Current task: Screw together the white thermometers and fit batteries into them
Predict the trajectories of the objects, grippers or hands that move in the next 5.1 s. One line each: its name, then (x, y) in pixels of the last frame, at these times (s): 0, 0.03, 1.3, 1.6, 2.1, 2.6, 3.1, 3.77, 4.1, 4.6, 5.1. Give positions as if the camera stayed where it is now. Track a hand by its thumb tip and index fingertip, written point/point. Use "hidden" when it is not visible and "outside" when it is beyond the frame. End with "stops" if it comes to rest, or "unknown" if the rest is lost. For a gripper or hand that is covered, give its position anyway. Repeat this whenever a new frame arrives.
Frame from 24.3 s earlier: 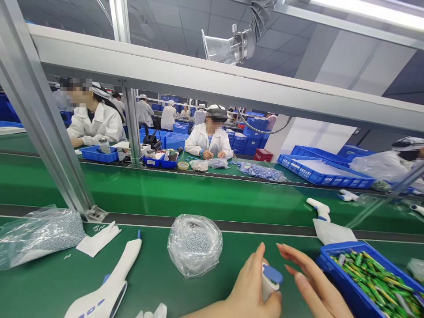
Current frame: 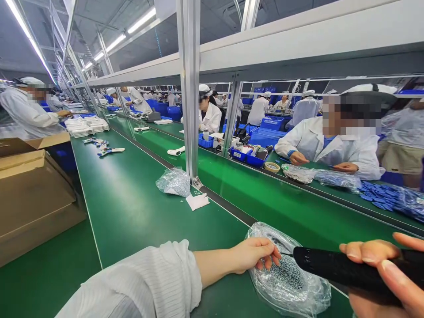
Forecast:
black electric screwdriver: (367, 270) (367, 270) (361, 268) (359, 267) (365, 253) (366, 255) (366, 255) (355, 252) (351, 251) (348, 250) (346, 250)
left hand: (280, 244)/(277, 257) (281, 244)/(277, 257) (282, 245)/(274, 257) (279, 244)/(278, 253) (275, 235)/(265, 221) (269, 226)/(268, 229) (274, 245)/(271, 234) (271, 246)/(273, 236) stops

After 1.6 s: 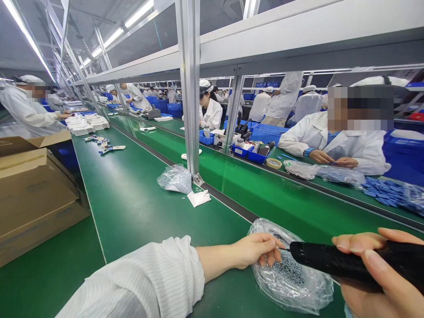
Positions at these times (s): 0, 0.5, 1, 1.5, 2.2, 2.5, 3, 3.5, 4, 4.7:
black electric screwdriver: (364, 263) (370, 249) (371, 251) (371, 251) (360, 248) (355, 247) (353, 246) (351, 247) (349, 246) (343, 245)
left hand: (281, 240)/(279, 249) (277, 231)/(266, 217) (271, 222)/(270, 225) (276, 241)/(273, 230) (272, 242)/(275, 232) (272, 242)/(275, 232) (271, 242)/(275, 233) (271, 242)/(274, 232) (271, 241)/(274, 232) (272, 238)/(274, 232)
right hand: (357, 251)/(382, 232) (320, 226)/(341, 220) (317, 226)/(338, 221) (316, 226)/(335, 221) (308, 224)/(327, 219) (306, 225)/(324, 221) (303, 224)/(322, 221) (302, 225)/(321, 222) (301, 224)/(319, 222) (296, 225)/(313, 222)

